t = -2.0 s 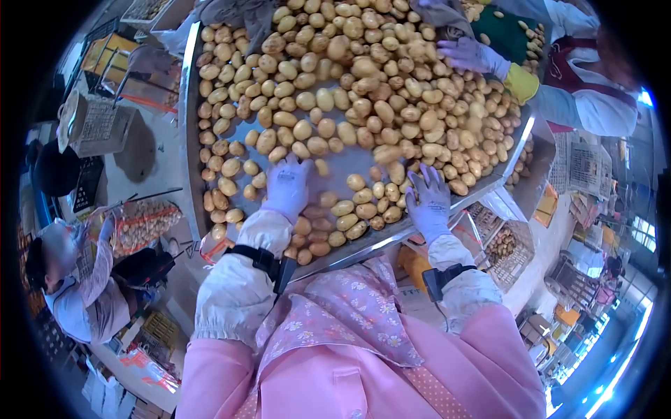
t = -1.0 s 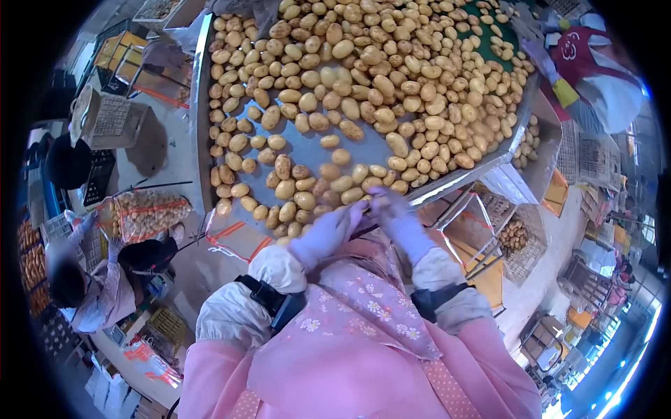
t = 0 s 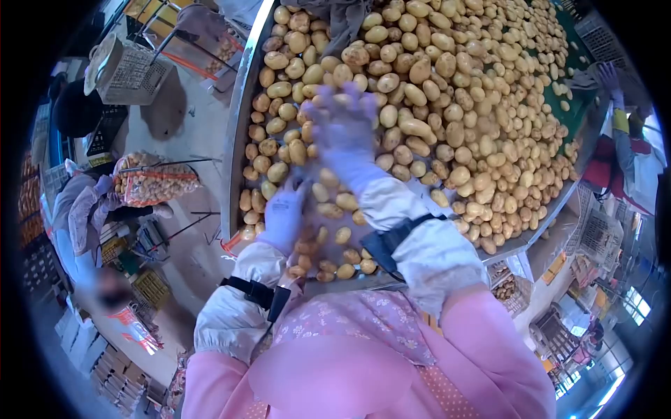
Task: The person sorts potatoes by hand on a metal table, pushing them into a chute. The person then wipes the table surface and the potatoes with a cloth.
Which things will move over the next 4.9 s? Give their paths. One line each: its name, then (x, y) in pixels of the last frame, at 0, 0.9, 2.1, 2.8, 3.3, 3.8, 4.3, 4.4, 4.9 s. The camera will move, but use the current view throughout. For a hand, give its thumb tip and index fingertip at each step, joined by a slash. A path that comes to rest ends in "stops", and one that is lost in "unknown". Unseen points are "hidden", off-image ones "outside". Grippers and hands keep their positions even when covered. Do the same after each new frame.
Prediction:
heap of yellow potatoes: (393, 131) (427, 163) (427, 163) (427, 163) (439, 162) (420, 145) (413, 126) (416, 131) (418, 153)
handful of small potatoes: hidden (400, 277) (445, 319) (403, 295) hidden hidden hidden hidden hidden
left hand: (302, 203)/(308, 181) (400, 266)/(404, 250) (437, 316)/(448, 298) (371, 254)/(382, 247) (327, 273)/(336, 260) (323, 237)/(321, 211) (284, 149)/(285, 129) (302, 96)/(298, 83) (324, 269)/(336, 249)
right hand: (313, 125)/(311, 105) (419, 261)/(401, 254) (448, 307)/(447, 290) (404, 288)/(404, 269) (475, 331)/(481, 325) (390, 231)/(399, 209) (398, 107)/(415, 75) (376, 113)/(386, 80) (405, 265)/(405, 242)

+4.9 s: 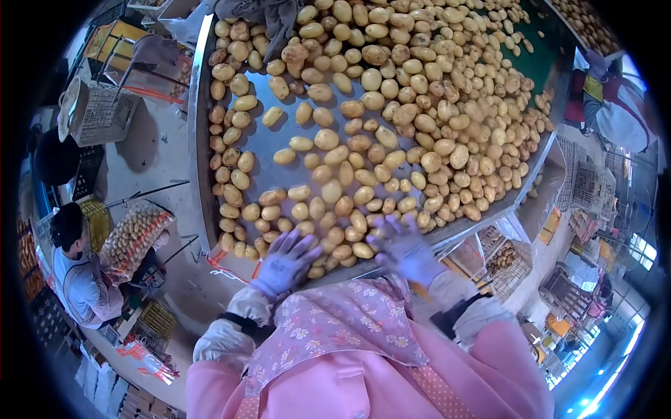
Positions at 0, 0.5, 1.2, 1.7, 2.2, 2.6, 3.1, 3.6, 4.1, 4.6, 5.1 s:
heap of yellow potatoes: (377, 131) (381, 125) (391, 136) (374, 132) (373, 124) (366, 114) (379, 110) (394, 133) (395, 145) (383, 128) (360, 110)
left hand: (305, 264)/(313, 242) (334, 213)/(337, 195) (355, 271)/(370, 248) (263, 209)/(259, 186) (284, 204)/(281, 181) (259, 175)/(260, 158) (285, 144)/(285, 132) (365, 262)/(375, 236) (323, 260)/(331, 239) (337, 247)/(340, 236) (295, 210)/(293, 192)
right hand: (387, 246)/(382, 223) (325, 145)/(321, 127) (488, 210)/(491, 200) (382, 198)/(375, 181) (360, 185)/(377, 161) (381, 133)/(386, 107) (339, 148)/(334, 138) (389, 242)/(387, 230) (453, 256)/(457, 246) (400, 212)/(418, 191) (361, 69)/(377, 49)

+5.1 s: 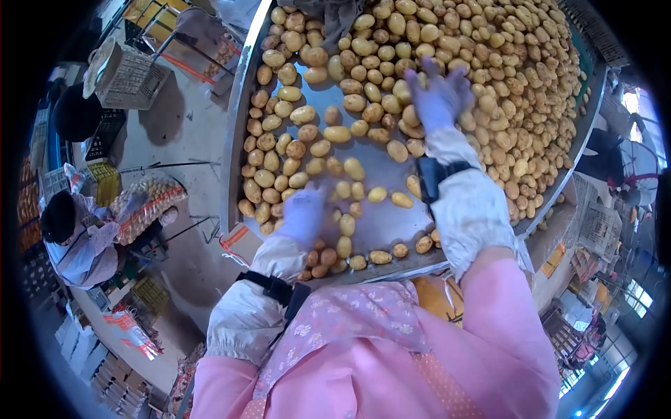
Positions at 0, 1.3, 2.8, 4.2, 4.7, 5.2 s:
heap of yellow potatoes: (398, 120) (433, 165) (422, 150) (420, 126) (435, 138) (442, 147)
small yellow potato: hidden hidden hidden hidden (401, 247) (416, 246)
left hand: (323, 206)/(324, 188) (365, 270)/(375, 254) (327, 276)/(338, 254) (309, 174)/(312, 154) (385, 252)/(400, 231) (351, 208)/(368, 189)
right hand: (409, 82)/(425, 66) (438, 241)/(446, 226) (379, 211)/(388, 189) (336, 193)/(332, 187) (411, 231)/(409, 218) (423, 252)/(417, 239)

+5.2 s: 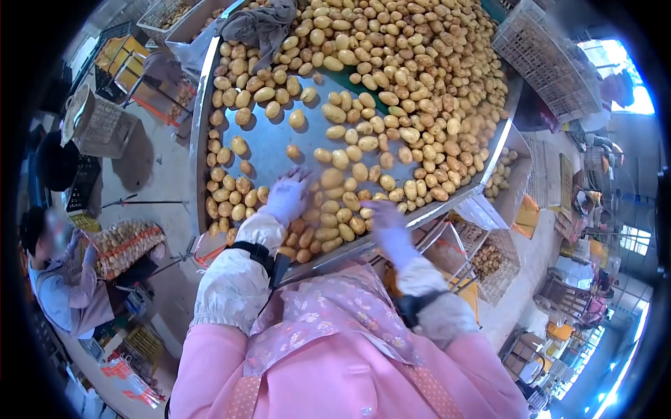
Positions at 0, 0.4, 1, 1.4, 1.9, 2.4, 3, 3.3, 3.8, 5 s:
heap of yellow potatoes: (367, 120) (353, 117) (357, 127) (345, 103) (345, 92) (345, 92) (345, 92) (345, 92) (345, 92) (311, 75)
small yellow potato: (368, 213) (315, 194) (447, 240) hidden hidden hidden hidden hidden hidden hidden
left hand: (302, 193)/(313, 173) (253, 180)/(254, 162) (272, 200)/(278, 182) (303, 233)/(297, 215) (239, 288)/(229, 273) (241, 343)/(236, 337) (240, 333)/(235, 325) (252, 321)/(246, 313) (257, 318)/(249, 309) (224, 138)/(222, 121)
right hand: (376, 217)/(367, 206) (315, 202)/(316, 187) (438, 238)/(442, 231) (347, 224)/(352, 198) (360, 216)/(365, 195) (351, 217)/(357, 195) (359, 229)/(363, 207) (361, 225)/(362, 205) (358, 224)/(357, 205) (312, 92)/(307, 74)

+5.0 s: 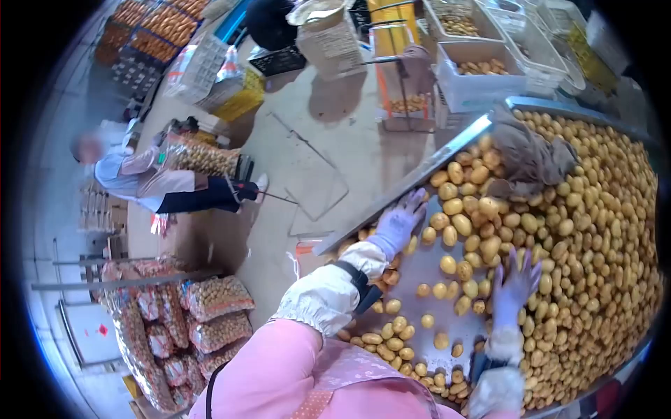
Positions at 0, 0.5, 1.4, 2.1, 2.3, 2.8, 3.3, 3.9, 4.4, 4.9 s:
heap of yellow potatoes: (514, 262) (523, 304) (512, 337) (502, 340) (499, 342) (494, 356) (503, 340) (503, 305) (487, 327) (486, 334)
small yellow potato: hidden hidden hidden hidden (425, 315) outside hidden hidden hidden hidden
left hand: (412, 219)/(425, 204) (413, 259)/(416, 252) (362, 332)/(374, 327) (382, 310)/(401, 304) (376, 312)/(394, 302) (390, 365)/(405, 365) (360, 346)/(380, 337) (438, 237)/(451, 218) (369, 316)/(385, 298) (354, 338)/(369, 333)
right hand: (500, 267)/(513, 249) (449, 363)/(466, 350) (416, 363)/(429, 358) (392, 324)/(391, 318) (419, 325)/(422, 317) outside (399, 361)/(413, 346) (442, 282)/(451, 264) (420, 373)/(437, 358) (424, 364)/(446, 354)

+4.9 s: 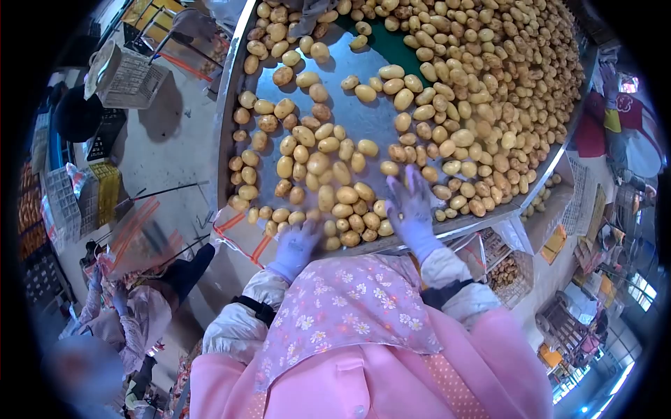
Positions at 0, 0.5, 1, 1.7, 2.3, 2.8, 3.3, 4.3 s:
heap of yellow potatoes: (409, 126) (414, 136) (412, 132) (375, 106) (402, 138) (415, 141) (415, 141) (368, 113)
small yellow potato: hidden hidden hidden hidden (465, 233) (380, 225) hidden hidden
left hand: (313, 244)/(318, 227) (337, 212)/(342, 189) (331, 180)/(324, 153) (271, 157)/(270, 148) (275, 170)/(277, 142) (368, 213)/(373, 205) (256, 235)/(261, 226) (288, 223)/(281, 209)
right hand: (389, 203)/(395, 175) (407, 226)/(403, 220) (384, 191)/(399, 170) (304, 120)/(302, 113) (453, 226)/(463, 219) (382, 224)/(385, 207) (521, 272)/(520, 265) (300, 181)/(293, 160)

